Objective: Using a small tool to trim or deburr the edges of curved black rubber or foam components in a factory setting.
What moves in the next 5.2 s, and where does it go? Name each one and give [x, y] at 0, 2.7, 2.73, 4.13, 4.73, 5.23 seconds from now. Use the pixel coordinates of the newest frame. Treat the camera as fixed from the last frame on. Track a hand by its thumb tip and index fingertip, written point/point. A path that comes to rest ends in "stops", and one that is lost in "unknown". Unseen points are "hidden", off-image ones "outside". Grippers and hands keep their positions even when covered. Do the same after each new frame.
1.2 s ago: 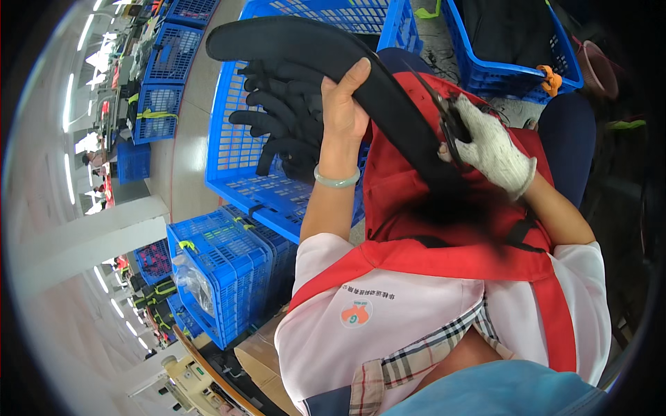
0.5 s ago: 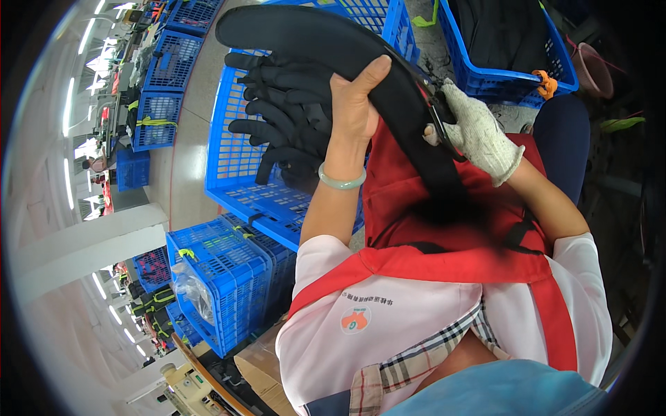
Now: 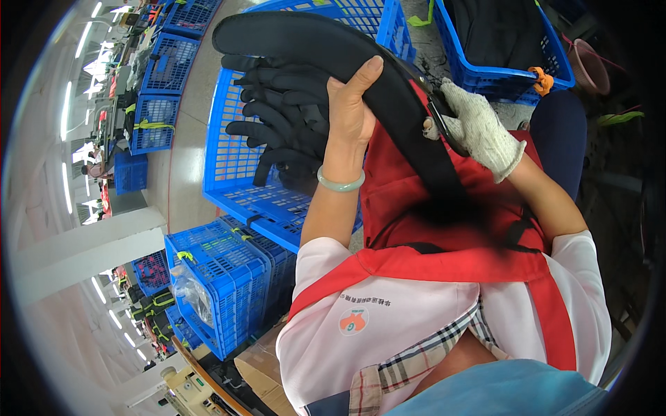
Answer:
black-handled metal scissors: [427, 96] [485, 112] [486, 111] [469, 120] [470, 143] [462, 138]
curved black padded strap: [373, 73] [348, 89] [347, 89] [417, 143] [431, 148] [432, 146]
left hand: [379, 63]/[374, 54] [390, 111]/[384, 93] [391, 112]/[386, 93] [406, 137]/[410, 117] [421, 141]/[411, 116] [419, 136]/[408, 111]
right hand: [420, 126]/[438, 103] [461, 148]/[460, 130] [461, 147]/[460, 129] [463, 162]/[460, 146] [486, 150]/[484, 143] [476, 154]/[468, 152]

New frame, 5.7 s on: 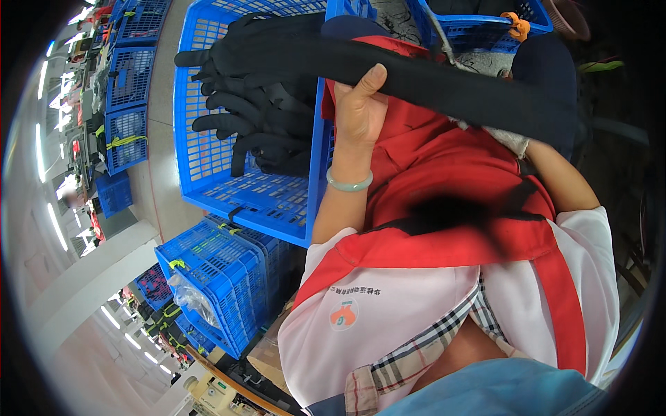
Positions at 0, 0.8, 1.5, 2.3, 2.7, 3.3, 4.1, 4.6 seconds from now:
black-handled metal scissors: [447, 50] [434, 82] [420, 76] [415, 72] [473, 23] outside [492, 4] [512, 16]
curved black padded strap: [401, 77] [393, 93] [378, 91] [388, 90] [362, 23] outside hidden hidden
left hand: [372, 72]/[358, 52] [385, 90]/[367, 65] [358, 75]/[345, 56] [372, 79]/[357, 59] [287, 56]/[306, 37] [469, 112]/[474, 99] [468, 109]/[473, 98] [316, 97]/[316, 97]
right hand: [459, 101]/[447, 101] [453, 104]/[444, 72] [432, 95]/[431, 65] [431, 95]/[428, 66] [442, 42]/[437, 41] outside [496, 8]/[493, 4] [514, 18]/[519, 16]

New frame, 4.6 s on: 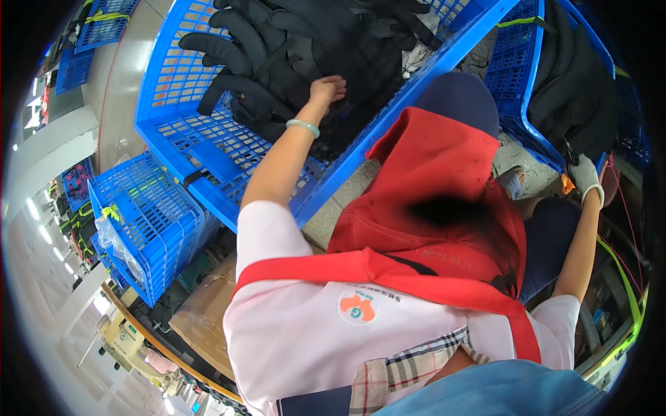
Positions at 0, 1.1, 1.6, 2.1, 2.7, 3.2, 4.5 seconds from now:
black-handled metal scissors: [570, 154] [473, 234] [491, 215] [495, 198] [563, 199] [561, 204] [503, 237]
curved black padded strap: hidden [415, 125] [443, 178] [481, 191] [416, 245] [413, 204] [443, 156]
left hand: [344, 80]/[343, 78] [423, 181]/[431, 136] [461, 169]/[459, 135] [495, 206]/[504, 176] [405, 257]/[402, 236] [396, 160]/[394, 147] [462, 230]/[477, 208]
right hand: [571, 158]/[575, 159] [460, 249]/[476, 230] [460, 256]/[490, 213] [473, 234]/[489, 192] [525, 220]/[536, 179] [521, 215]/[522, 193] [462, 259]/[479, 224]

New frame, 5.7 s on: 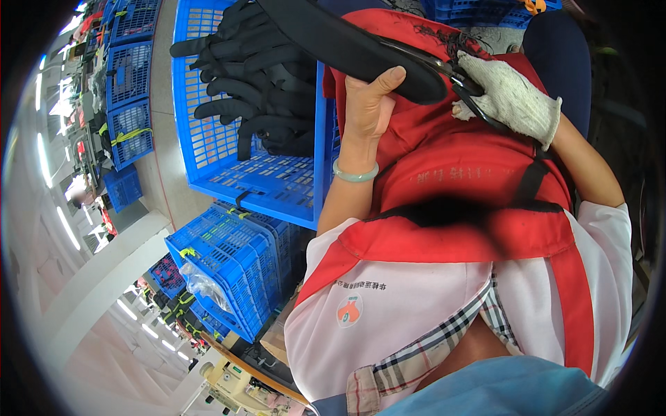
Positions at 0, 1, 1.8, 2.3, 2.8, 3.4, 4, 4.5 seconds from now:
black-handled metal scissors: [447, 70] [441, 67] [433, 65] [426, 61] [431, 71] [440, 47] [428, 52] [429, 49]
curved black padded strap: [317, 33] [312, 34] [323, 35] [319, 29] [329, 20] [369, 59] [377, 59] [384, 63]
left hand: [403, 72]/[386, 46] [375, 63]/[360, 42] [372, 59]/[362, 43] [380, 59]/[367, 38] [383, 58]/[380, 48] [352, 45]/[337, 31] [383, 58]/[363, 37] [360, 45]/[346, 31]
right hand: [458, 111]/[457, 70] [449, 100]/[453, 67] [442, 86]/[445, 58] [435, 83]/[436, 57] [437, 89]/[432, 68] [459, 72]/[451, 43] [450, 76]/[438, 43] [442, 72]/[439, 41]

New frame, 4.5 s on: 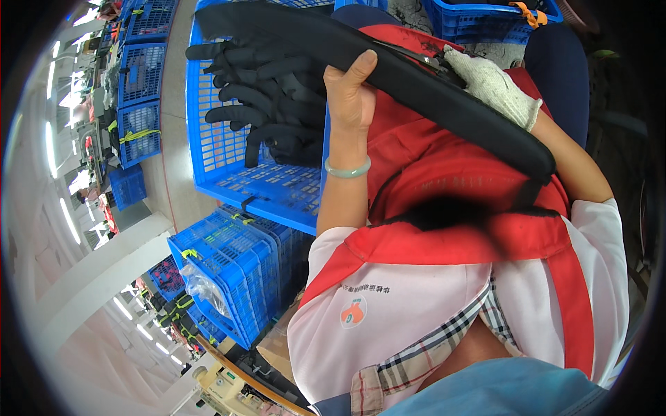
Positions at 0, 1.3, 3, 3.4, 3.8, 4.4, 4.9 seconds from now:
black-handled metal scissors: [435, 62] [434, 64] [419, 54] [417, 50] [403, 43] [386, 36] [377, 36]
curved black padded strap: [393, 73] [404, 81] [401, 81] [402, 81] [395, 76] stops
left hand: [371, 56]/[359, 42] [380, 60]/[363, 42] [367, 54]/[353, 38] [351, 46]/[340, 35] [341, 45]/[333, 32] [324, 39]/[317, 30] [323, 42]/[318, 31]
right hand: [447, 84]/[445, 55] [447, 82]/[446, 60] [435, 76]/[425, 48] [425, 69]/[431, 56] [414, 59]/[409, 37] [412, 51]/[400, 27] [408, 56]/[383, 17]

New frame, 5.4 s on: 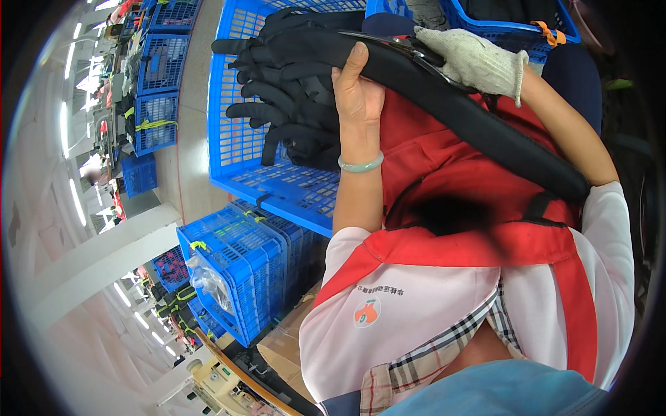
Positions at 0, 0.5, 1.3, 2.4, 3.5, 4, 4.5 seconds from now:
black-handled metal scissors: [408, 46] [471, 67] outside [469, 2] [458, 71] [429, 53] [429, 43]
curved black padded strap: [421, 88] [405, 34] outside hidden hidden hidden hidden
curved black padded strap: hidden hidden hidden [327, 85] [355, 46] [364, 31] [370, 23]
left hand: [354, 47]/[358, 38] [280, 52]/[299, 32] [499, 99]/[505, 87] [318, 69]/[326, 64] [348, 33]/[340, 26] [379, 29]/[370, 18] [386, 25]/[379, 12]
right hand: [433, 63]/[416, 38] [462, 49]/[450, 51] outside [471, 16]/[470, 11] [461, 108]/[457, 86] [433, 85]/[442, 60] [430, 75]/[440, 53]

